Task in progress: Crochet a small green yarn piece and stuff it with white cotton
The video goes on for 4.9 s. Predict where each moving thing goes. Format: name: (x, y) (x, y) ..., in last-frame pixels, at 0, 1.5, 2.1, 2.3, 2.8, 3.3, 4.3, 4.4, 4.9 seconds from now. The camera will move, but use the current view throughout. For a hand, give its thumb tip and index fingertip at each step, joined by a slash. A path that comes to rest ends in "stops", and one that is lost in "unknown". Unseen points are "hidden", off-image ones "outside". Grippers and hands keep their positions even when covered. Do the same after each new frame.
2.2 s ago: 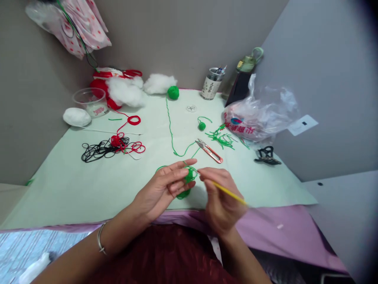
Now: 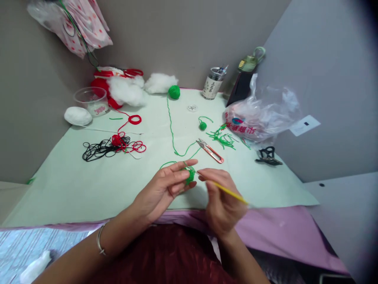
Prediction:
yellow-handled crochet hook: (229, 192) (228, 187) (231, 176) (230, 171) (229, 169) (229, 171) (229, 173) (230, 172) (209, 212)
left hand: (192, 171)/(197, 162) (197, 175)/(195, 157) (195, 175)/(197, 162) (193, 176)/(195, 163) (193, 177)/(197, 160) (193, 177)/(194, 161) (195, 179)/(194, 154) stops
right hand: (206, 180)/(199, 173) (202, 177)/(194, 172) (212, 170)/(204, 170) (217, 169)/(207, 171) (222, 167)/(211, 172) (219, 169)/(207, 172) (215, 171)/(203, 171) (218, 170)/(206, 173) (196, 186)/(188, 179)

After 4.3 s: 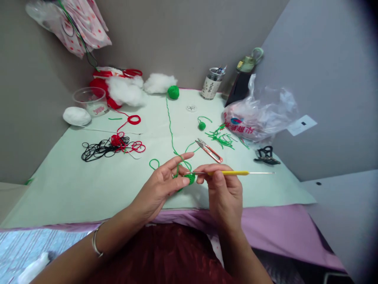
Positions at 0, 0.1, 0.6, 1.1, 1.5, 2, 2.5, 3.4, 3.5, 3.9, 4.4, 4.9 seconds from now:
yellow-handled crochet hook: (229, 173) (229, 171) (209, 211) (212, 200) (227, 180) (227, 190) (224, 181) (228, 174) (230, 183) (235, 182) (233, 188) (227, 171)
left hand: (194, 178)/(194, 154) (193, 177)/(193, 156) (194, 175)/(195, 156) (194, 173)/(194, 156) (196, 176)/(196, 160) (191, 179)/(191, 161) (196, 177)/(196, 158) (192, 178)/(193, 163) (191, 177)/(193, 161) (190, 171)/(193, 159) (190, 168)/(196, 162) (191, 177)/(194, 163)
right hand: (215, 170)/(203, 170) (218, 169)/(206, 172) (195, 186)/(188, 179) (196, 182)/(189, 176) (207, 172)/(200, 171) (204, 182)/(194, 177) (206, 174)/(196, 174) (214, 171)/(202, 173) (209, 178)/(198, 175) (212, 175)/(201, 173) (209, 177)/(202, 172) (215, 170)/(205, 172)

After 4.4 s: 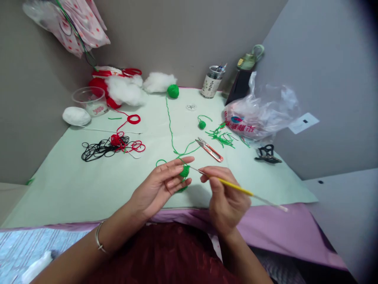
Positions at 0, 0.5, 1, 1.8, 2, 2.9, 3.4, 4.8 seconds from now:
yellow-handled crochet hook: (233, 186) (226, 170) (234, 189) (224, 177) (225, 169) (232, 178) (228, 177) (200, 208)
small green crochet piece with working yarn: (185, 171) (188, 177) (185, 173) (191, 177) (189, 176) (188, 175) (191, 179) (185, 177)
left hand: (189, 166)/(195, 161) (190, 176)/(193, 162) (188, 171)/(191, 159) (194, 174)/(195, 160) (192, 174)/(195, 163) (189, 173)/(192, 160) (195, 177)/(198, 164) (193, 178)/(191, 158)
right hand: (208, 176)/(201, 171) (215, 168)/(204, 170) (208, 179)/(199, 174) (206, 170)/(198, 170) (213, 168)/(202, 169) (213, 173)/(203, 174) (208, 171)/(198, 171) (192, 186)/(183, 178)

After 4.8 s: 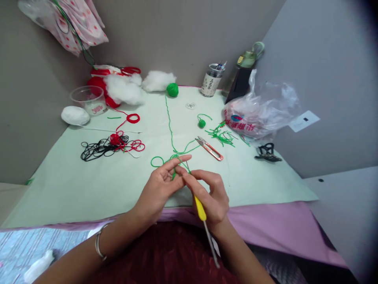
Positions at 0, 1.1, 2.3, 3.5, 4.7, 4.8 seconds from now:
yellow-handled crochet hook: (200, 207) (226, 169) (205, 201) (208, 202) (225, 174) (226, 172)
left hand: (193, 177)/(191, 157) (192, 173)/(194, 163) (194, 173)/(193, 157) (192, 175)/(190, 156) (192, 176)/(194, 164) (191, 175)/(193, 164)
right hand: (191, 185)/(183, 177) (214, 167)/(203, 168) (192, 181)/(185, 173) (192, 181)/(183, 174) (210, 171)/(199, 170) (214, 170)/(203, 170)

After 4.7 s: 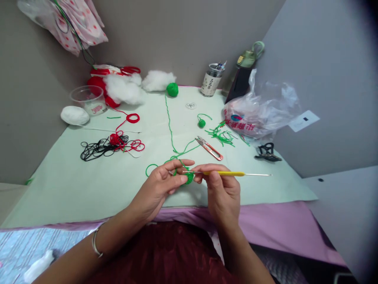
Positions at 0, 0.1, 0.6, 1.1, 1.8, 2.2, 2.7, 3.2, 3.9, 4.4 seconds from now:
yellow-handled crochet hook: (226, 174) (227, 172) (218, 210) (227, 190) (225, 175) (229, 169) (213, 195) (214, 196) (227, 166) (206, 203)
left hand: (192, 176)/(195, 164) (192, 175)/(194, 163) (188, 174)/(189, 160) (188, 171)/(186, 156) (194, 176)/(196, 162) (191, 176)/(197, 160) (195, 171)/(192, 155) (195, 171)/(197, 159) (190, 175)/(194, 162) (194, 178)/(191, 156)
right hand: (211, 171)/(200, 169) (215, 170)/(204, 169) (197, 191)/(189, 180) (204, 180)/(196, 176) (208, 171)/(197, 172) (220, 167)/(210, 169) (197, 180)/(189, 174) (200, 177)/(193, 171) (215, 165)/(206, 170) (193, 183)/(185, 175)

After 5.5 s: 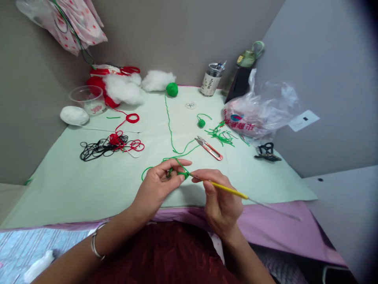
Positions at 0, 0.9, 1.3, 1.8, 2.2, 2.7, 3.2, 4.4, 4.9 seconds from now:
yellow-handled crochet hook: (228, 189) (226, 180) (233, 177) (226, 168) (231, 193) (213, 206) (201, 203) (202, 208) (206, 201)
small green crochet piece with working yarn: (184, 174) (188, 174) (185, 172) (187, 176) (182, 174) (188, 181) (184, 181) (183, 182) (184, 172)
left hand: (188, 174)/(190, 165) (194, 174)/(194, 159) (190, 171)/(191, 160) (191, 175)/(194, 163) (187, 175)/(191, 163) (191, 174)/(193, 160) (191, 173)/(191, 160) (191, 175)/(191, 159) (193, 172)/(190, 155)
right hand: (205, 182)/(194, 177) (202, 173)/(193, 172) (211, 172)/(203, 170) (215, 168)/(204, 170) (206, 186)/(198, 179) (197, 183)/(188, 178) (190, 184)/(184, 175) (191, 184)/(183, 177) (191, 182)/(186, 174)

